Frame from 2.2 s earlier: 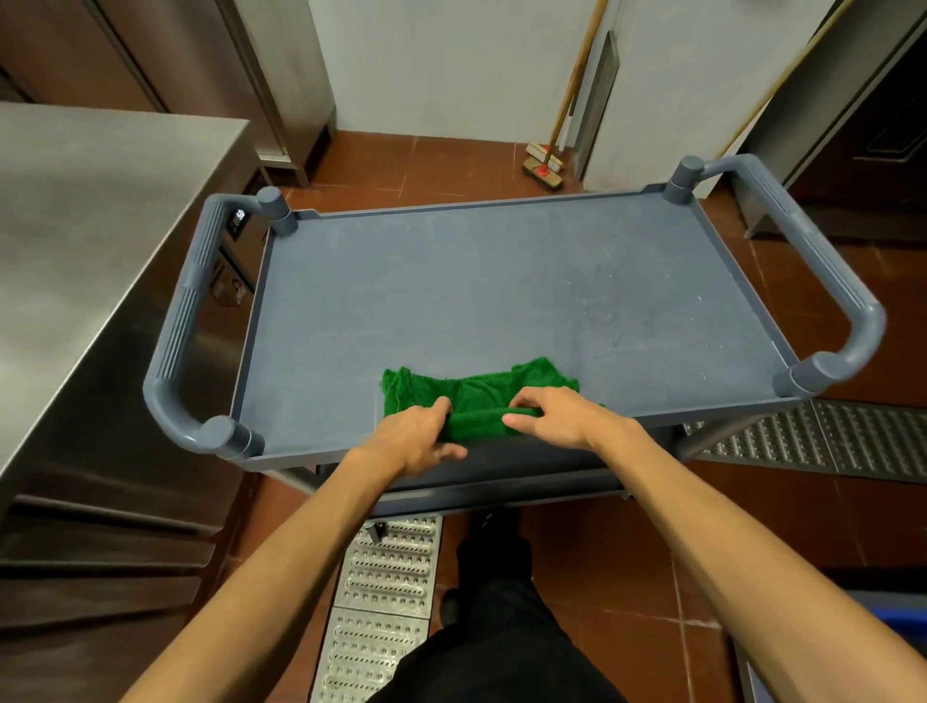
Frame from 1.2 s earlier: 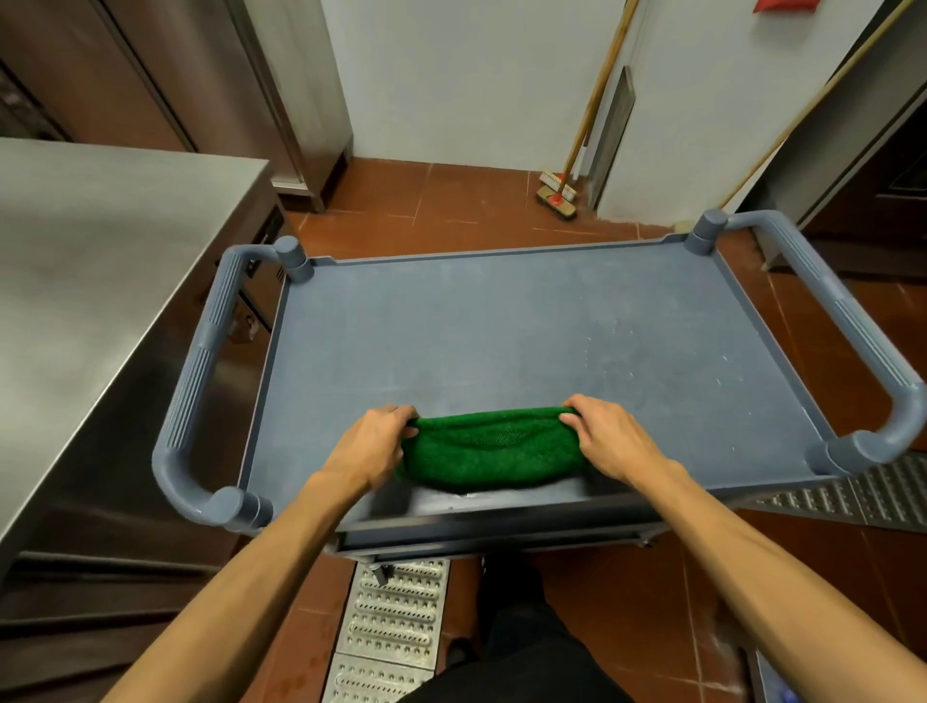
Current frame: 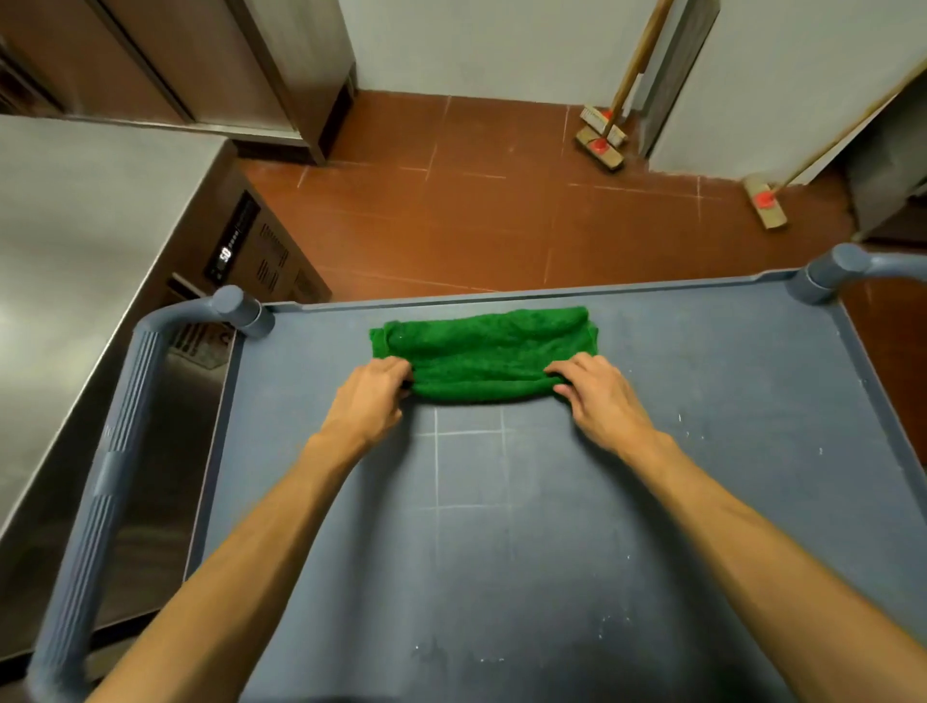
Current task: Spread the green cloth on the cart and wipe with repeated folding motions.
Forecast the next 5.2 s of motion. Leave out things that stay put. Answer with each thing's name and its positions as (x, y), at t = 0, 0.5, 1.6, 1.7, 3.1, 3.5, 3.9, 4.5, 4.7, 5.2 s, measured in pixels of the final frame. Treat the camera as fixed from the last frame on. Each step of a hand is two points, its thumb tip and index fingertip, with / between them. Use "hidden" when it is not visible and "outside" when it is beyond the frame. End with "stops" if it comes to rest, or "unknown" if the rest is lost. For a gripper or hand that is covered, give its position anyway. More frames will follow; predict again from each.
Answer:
green cloth: (485, 355) (484, 373) (492, 505) (495, 519) (504, 637) (504, 642) (503, 680) (500, 682) (504, 690) (503, 693)
left hand: (395, 396)/(401, 385) (396, 428)/(401, 414) (394, 556)/(397, 545) (394, 568)/(397, 555) (432, 691)/(432, 671) (432, 683)/(429, 653) outside/(428, 693) outside/(483, 680) outside/(480, 699) outside/(467, 687)
right hand: (560, 387)/(552, 373) (561, 408)/(545, 385) (580, 562)/(564, 533) (583, 579)/(567, 548) (588, 690)/(584, 656) (601, 679)/(607, 650) (606, 699)/(612, 684) outside/(568, 678) outside/(556, 690) outside/(563, 688)

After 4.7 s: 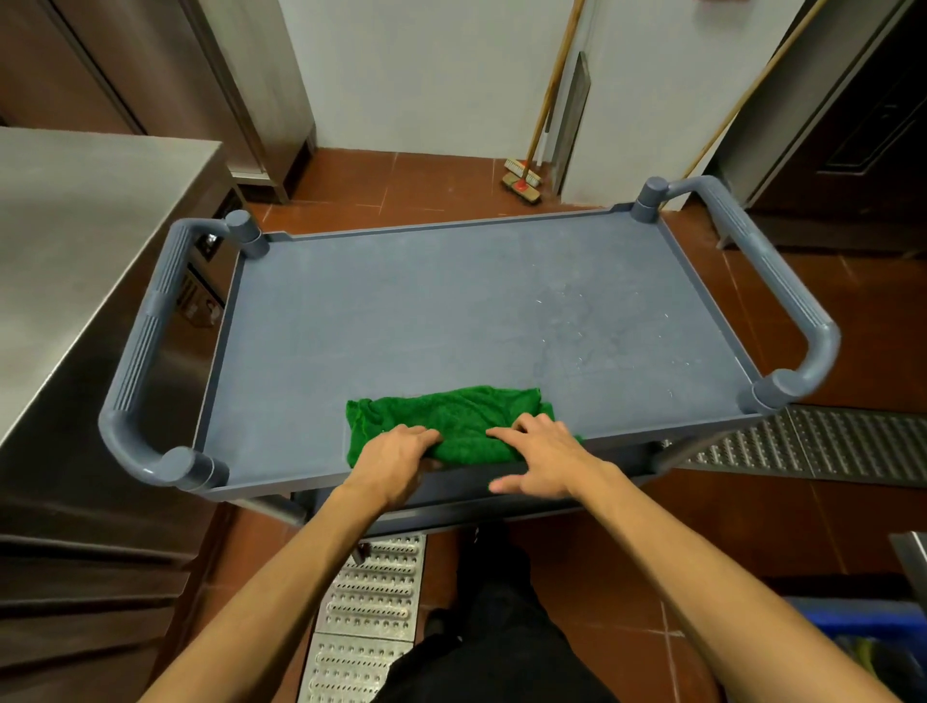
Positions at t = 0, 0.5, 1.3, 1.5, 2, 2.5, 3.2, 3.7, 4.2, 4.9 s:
green cloth: (453, 425) (452, 426) (483, 334) (507, 293) (554, 199) (539, 234) (544, 263) (552, 313) (554, 365) (547, 418)
left hand: (437, 460)/(437, 440) (416, 463)/(428, 432) (404, 317)/(403, 312) (437, 282)/(435, 280) (493, 189)/(486, 182) (488, 252)/(491, 247) (491, 295)/(490, 290) (496, 345)/(493, 341) (494, 396)/(489, 391) (474, 440)/(463, 444)
right hand: (493, 478)/(490, 430) (531, 446)/(494, 424) (559, 307)/(547, 295) (583, 265)/(572, 256) (622, 168)/(613, 164) (607, 264)/(591, 249) (614, 295)/(592, 278) (629, 353)/(608, 331) (633, 400)/(614, 384) (641, 445)/(632, 430)

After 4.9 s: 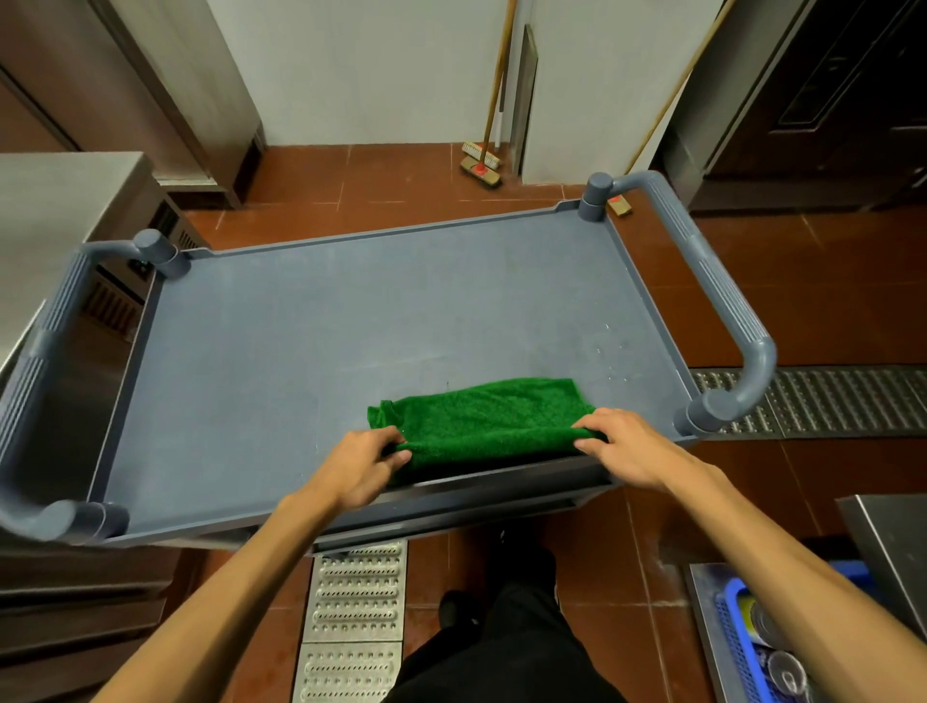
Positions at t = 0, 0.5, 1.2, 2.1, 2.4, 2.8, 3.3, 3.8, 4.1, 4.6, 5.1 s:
green cloth: (482, 420) (486, 435) (467, 368) (469, 409) (470, 433) (472, 439) (481, 431) (515, 419) (545, 411) (579, 391) (569, 312)
left hand: (407, 451)/(398, 456) (392, 430)/(389, 435) (394, 362)/(396, 355) (399, 446)/(405, 435) (401, 476)/(405, 461) (405, 481)/(401, 474) (441, 478)/(441, 463) (482, 466)/(485, 452) (512, 460)/(515, 448) (540, 411)/(542, 407) (520, 291)/(517, 299)
right hand: (578, 439)/(572, 423) (571, 419)/(569, 420) (541, 334)/(525, 327) (541, 421)/(516, 408) (550, 441)/(523, 439) (554, 445)/(528, 440) (564, 443)/(539, 435) (603, 436)/(576, 429) (632, 428)/(606, 421) (657, 379)/(637, 363) (661, 268)/(637, 253)

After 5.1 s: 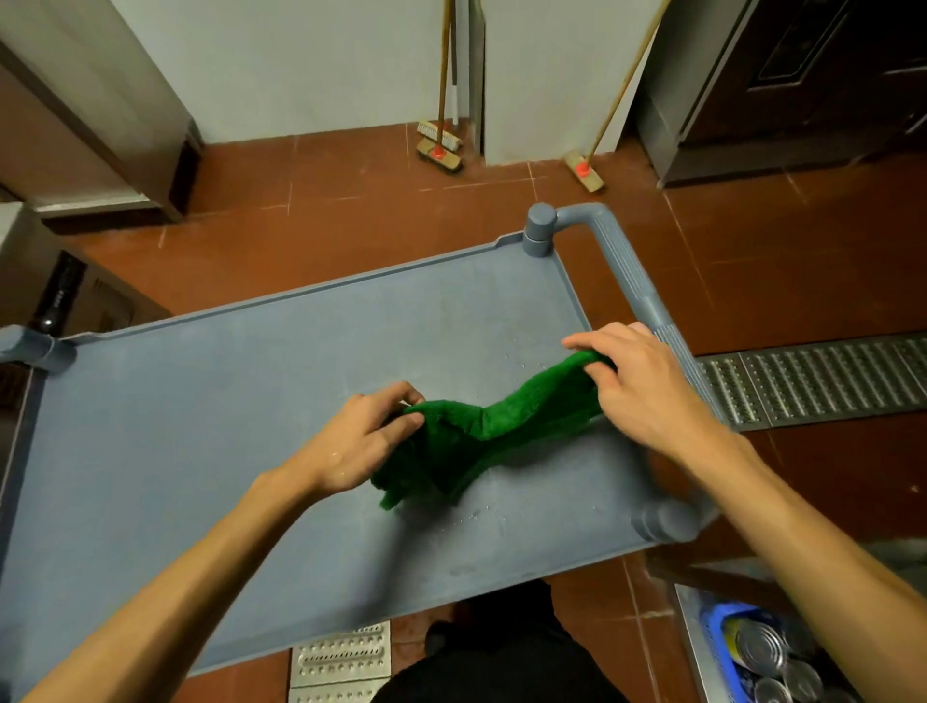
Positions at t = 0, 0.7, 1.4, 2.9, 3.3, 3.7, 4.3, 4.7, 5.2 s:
green cloth: (485, 429) (474, 235) (477, 308) (483, 454) (459, 490) (416, 519) (352, 551) (299, 582) (223, 616)
left hand: (421, 412)/(422, 416) (386, 246)/(385, 240) (415, 361)/(417, 353) (400, 493)/(403, 484) (364, 528)/(369, 520) (314, 566)/(313, 564) (243, 610)/(246, 602) (188, 651)/(189, 644) (114, 702)/(107, 702)
right hand: (596, 361)/(567, 341) (569, 214)/(546, 205) (576, 348)/(548, 322) (576, 539)/(564, 500) (540, 571)/(534, 531) (488, 577)/(484, 547) (414, 600)/(420, 571) (358, 634)/(365, 597) (286, 670)/(290, 632)

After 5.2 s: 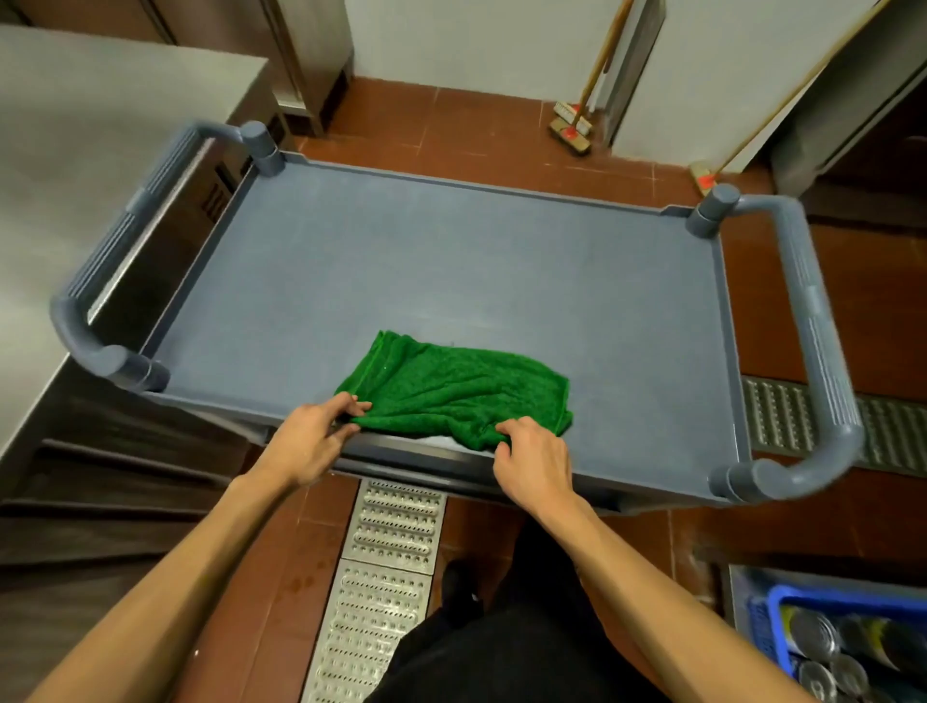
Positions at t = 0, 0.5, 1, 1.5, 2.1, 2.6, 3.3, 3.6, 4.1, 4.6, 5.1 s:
green cloth: (455, 390) (426, 392) (364, 388) (355, 387) (409, 361) (451, 307) (508, 320) (506, 318) (490, 257) (499, 260) (497, 277)
left hand: (357, 429)/(359, 423) (316, 431)/(323, 423) (248, 424)/(253, 416) (243, 435)/(249, 419) (306, 400)/(311, 386) (352, 319)/(351, 315) (430, 280)/(426, 283) (427, 280)/(426, 279) (410, 227)/(409, 225) (434, 291)/(436, 285) (432, 320)/(438, 307)
right hand: (504, 442)/(498, 422) (469, 436)/(463, 421) (408, 430)/(405, 424) (418, 448)/(399, 425) (481, 434)/(468, 412) (546, 281)/(547, 277) (593, 275)/(602, 285) (574, 266)/(572, 269) (559, 205)/(557, 212) (576, 258)/(548, 241) (576, 292)/(548, 264)

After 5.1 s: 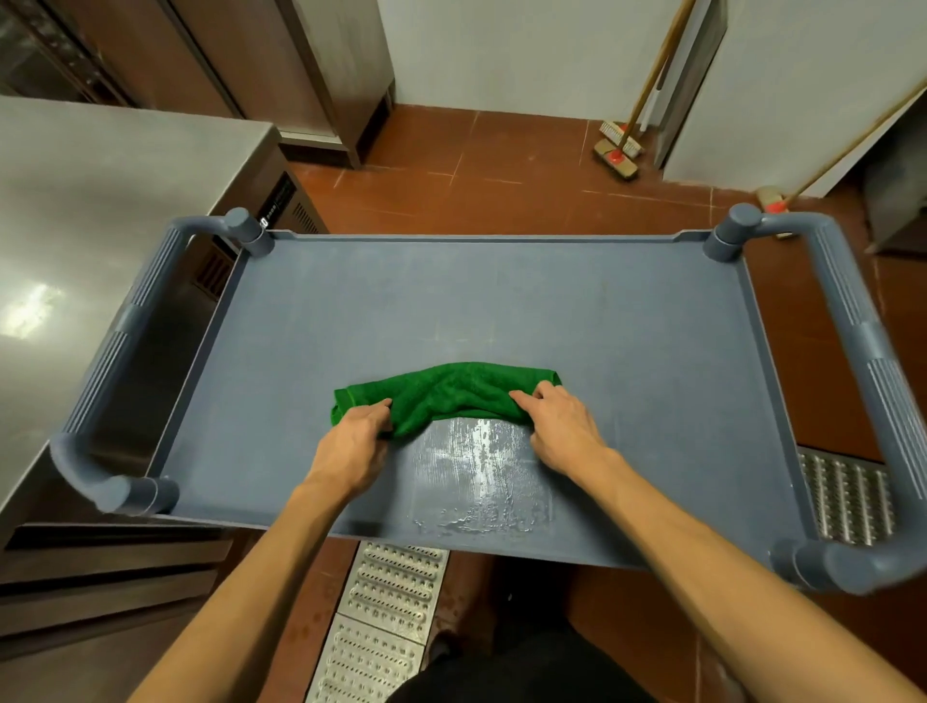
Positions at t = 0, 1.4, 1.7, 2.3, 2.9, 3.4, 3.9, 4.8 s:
green cloth: (450, 396) (422, 517) (409, 559) (455, 457) (485, 416) (489, 413) (487, 445) (475, 514)
left hand: (373, 445)/(385, 425) (325, 540)/(319, 537) (297, 560)/(301, 555) (344, 425)/(345, 424) (440, 457)/(423, 443) (434, 463)/(452, 405) (435, 473)/(459, 422) (430, 526)/(458, 489)
right hand: (541, 420)/(513, 381) (543, 561)/(522, 548) (548, 580)/(537, 583) (575, 424)/(555, 411) (541, 454)/(542, 417) (557, 444)/(531, 400) (554, 494)/(532, 449) (543, 545)/(516, 511)

